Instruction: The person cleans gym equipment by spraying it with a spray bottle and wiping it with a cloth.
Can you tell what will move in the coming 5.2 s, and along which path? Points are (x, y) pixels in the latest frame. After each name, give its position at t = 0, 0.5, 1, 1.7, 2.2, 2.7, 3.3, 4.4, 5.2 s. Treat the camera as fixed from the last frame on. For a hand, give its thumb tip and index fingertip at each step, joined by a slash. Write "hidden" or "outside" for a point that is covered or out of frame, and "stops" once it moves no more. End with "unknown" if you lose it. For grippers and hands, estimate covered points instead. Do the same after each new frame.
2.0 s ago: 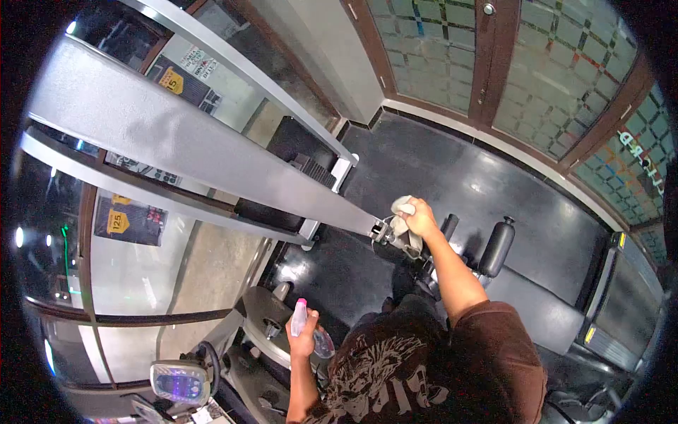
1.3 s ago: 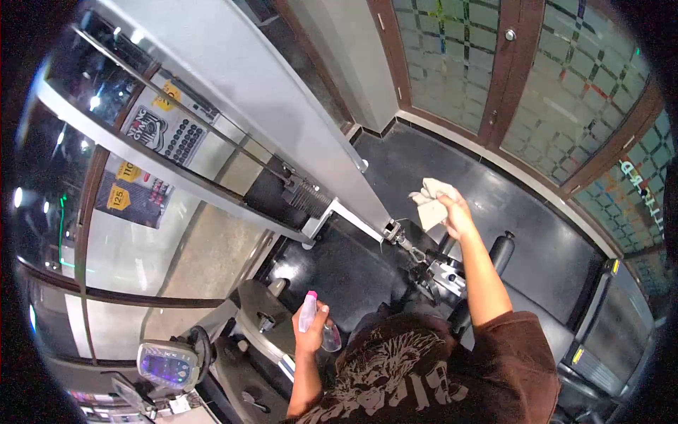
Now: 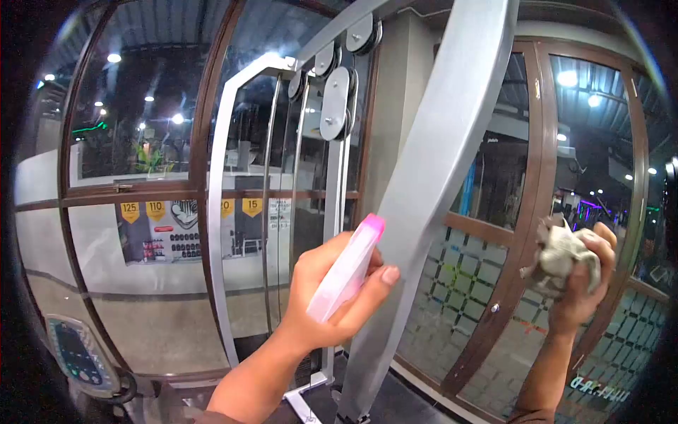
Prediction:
clear spray bottle with pink nozzle: (345, 269) (343, 188) (179, 293) (238, 268) (232, 313) (233, 307) (225, 302) (223, 273) (238, 270)
beige cleaning cloth: (561, 258) (516, 195) (447, 34) (415, 123) (415, 100) (422, 93) (432, 61) (400, 130) (444, 53)
left hand: (391, 273)/(379, 271) (379, 185)/(367, 192) (194, 328)/(214, 297) (279, 328)/(278, 265) (227, 349)/(252, 309) (237, 321)/(253, 308) (240, 311)/(240, 300) (245, 331)/(255, 282) (272, 299)/(269, 278)
right hand: (578, 265)/(589, 238) (515, 203)/(530, 170) (447, 39)/(448, 12) (420, 130)/(410, 124) (430, 111)/(414, 100) (440, 98)/(427, 90) (434, 63)/(438, 57) (417, 145)/(400, 137) (457, 64)/(439, 52)

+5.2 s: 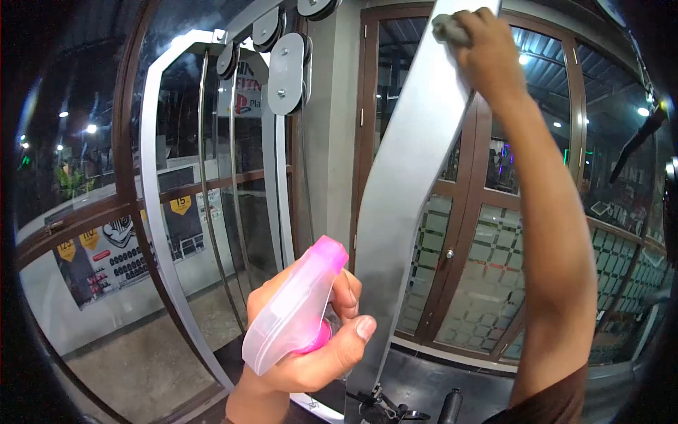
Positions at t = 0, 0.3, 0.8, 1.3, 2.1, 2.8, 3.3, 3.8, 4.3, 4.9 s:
clear spray bottle with pink nozzle: (296, 307) (291, 314) (279, 317) (253, 332) (223, 379) (282, 351) (272, 344) (238, 338) (237, 340) (252, 335)
beige cleaning cloth: (451, 30) (364, 184) (380, 160) (388, 147) (357, 322) (359, 290) (427, 62) (359, 230) (349, 253) (437, 60)
left hand: (369, 324)/(344, 301) (364, 326)/(340, 303) (355, 330)/(332, 317) (321, 347)/(302, 327) (267, 387)/(258, 376) (323, 354)/(313, 348) (308, 346)/(299, 339) (274, 347)/(267, 339) (271, 352)/(266, 342) (290, 343)/(283, 331)
right hand: (463, 43)/(446, 28) (374, 201)/(368, 195) (396, 174)/(386, 170) (403, 169)/(394, 159) (346, 346)/(344, 339) (353, 315)/(349, 304) (450, 69)/(431, 49) (373, 245)/(369, 237) (358, 271)/(352, 257) (446, 71)/(441, 56)

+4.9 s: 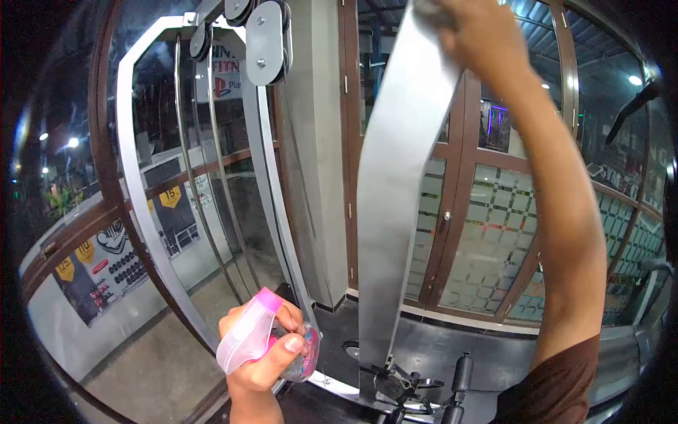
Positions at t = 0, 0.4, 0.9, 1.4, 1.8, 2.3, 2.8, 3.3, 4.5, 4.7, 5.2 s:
clear spray bottle with pink nozzle: (254, 334) (286, 320) (298, 311) (295, 325) (276, 330) (250, 329) (264, 338) (282, 361) (283, 382) (277, 389) (282, 386)
beige cleaning cloth: (431, 11) (374, 274) (419, 65) (416, 97) (385, 294) (406, 218) (384, 119) (366, 297) (363, 285) (371, 339) (379, 301)
left hand: (298, 337)/(288, 324) (338, 325)/(321, 305) (345, 313)/(328, 293) (342, 329)/(327, 306) (322, 333)/(310, 313) (290, 329)/(282, 313) (306, 345)/(297, 333) (311, 364)/(307, 360) (301, 380)/(297, 378) (294, 387)/(291, 388) (300, 384)/(297, 384)
right hand: (441, 22)/(435, 7) (390, 288)/(379, 280) (439, 88)/(419, 65) (436, 109)/(423, 90) (369, 311)/(365, 304) (367, 242)/(355, 223) (405, 133)/(397, 115) (370, 320)/(363, 311) (364, 308)/(354, 293) (361, 353)/(359, 347) (370, 314)/(359, 303)

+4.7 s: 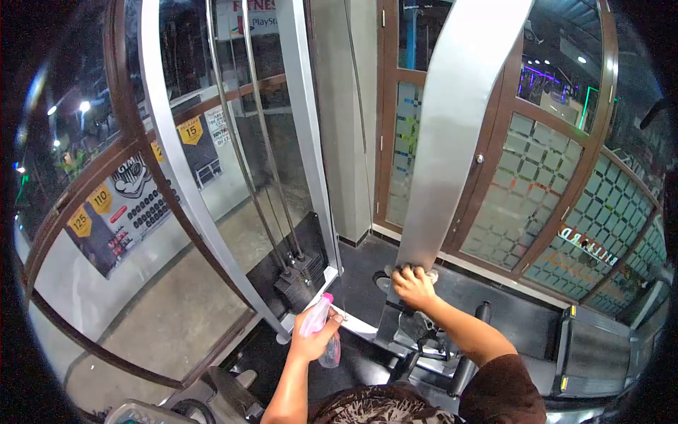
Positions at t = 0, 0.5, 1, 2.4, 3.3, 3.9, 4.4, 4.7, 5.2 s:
clear spray bottle with pink nozzle: (320, 322) (325, 319) (327, 313) (441, 282) (489, 241) (445, 285) (557, 169) (610, 50) (611, 120)
beige cleaning cloth: (411, 271) (434, 226) (440, 163) (449, 239) (514, 78) (511, 82) (511, 97) (460, 214) hidden
left hand: (340, 319)/(336, 320) (346, 316)/(341, 316) (347, 311)/(343, 310) (469, 281)/(459, 278) (500, 229)/(493, 226) (464, 266)/(453, 268) (559, 163)/(559, 156) (612, 55)/(610, 59) (599, 104)/(583, 101)
right hand: (400, 286)/(398, 279) (422, 240)/(412, 227) (451, 182)/(438, 162) (460, 234)/(458, 219) (510, 84)/(520, 56) (514, 74)/(523, 60) (512, 87)/(517, 81) (458, 234)/(468, 213) unknown

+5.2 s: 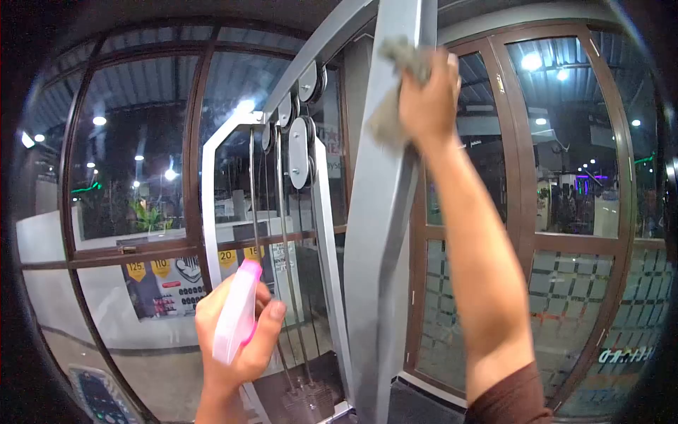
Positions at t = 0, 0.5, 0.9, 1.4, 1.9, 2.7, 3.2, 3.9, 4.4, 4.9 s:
clear spray bottle with pink nozzle: (237, 314) (215, 335) (210, 345) (211, 361) (205, 404) outside outside outside outside outside
beige cleaning cloth: (397, 90) (364, 240) (390, 46) (363, 337) (374, 297) (351, 301) outside (364, 388) (363, 411) (360, 412)
left hand: (278, 304)/(264, 304) (252, 333)/(243, 328) (241, 342)/(237, 336) (241, 363)/(239, 359) (227, 409)/(229, 404) outside outside outside outside outside
right hand: (406, 70)/(420, 57) (376, 249)/(366, 219) (398, 39)/(393, 21) (354, 356)/(346, 344) (372, 299)/(380, 288) (358, 300)/(365, 285) outside (366, 396)/(367, 382) (350, 415)/(350, 411) (347, 420)/(348, 414)

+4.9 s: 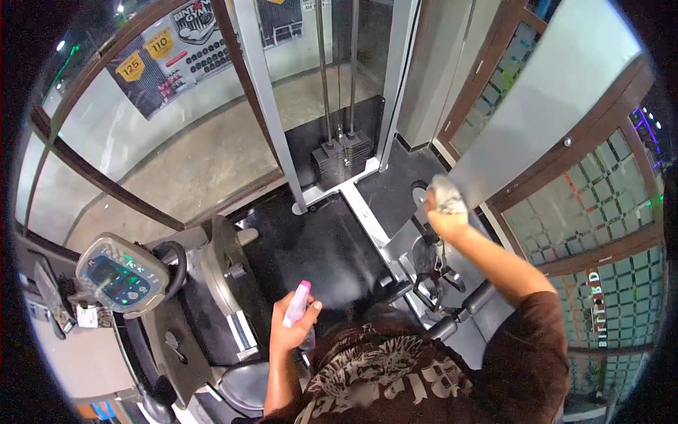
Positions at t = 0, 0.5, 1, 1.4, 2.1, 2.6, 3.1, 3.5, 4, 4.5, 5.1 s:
clear spray bottle with pink nozzle: (298, 306) (305, 310) (281, 334) (269, 339) (282, 328) (326, 311) (333, 290) (350, 258) (361, 275) (355, 296) (350, 304)
beige cleaning cloth: (445, 196) (429, 227) (445, 189) (431, 178) (427, 175) (418, 216) (412, 223) (486, 174) (450, 204) (397, 229) (388, 247)
left hand: (318, 303)/(312, 305) (326, 310)/(320, 310) (301, 332)/(295, 331) (288, 337)/(282, 335) (303, 326)/(297, 326) (346, 311)/(339, 310) (348, 292)/(343, 291) (362, 261)/(359, 263) (370, 272)/(368, 273) (364, 295)/(362, 294) (357, 300)/(355, 299)
right hand: (428, 205)/(427, 195) (425, 223)/(424, 216) (430, 202)/(431, 192) (430, 209)/(431, 204) (434, 212)/(432, 190) (420, 235)/(421, 231) (416, 240)/(419, 241) (459, 203)/(459, 180) (442, 212)/(445, 197) (398, 238)/(399, 229) (387, 254)/(388, 248)

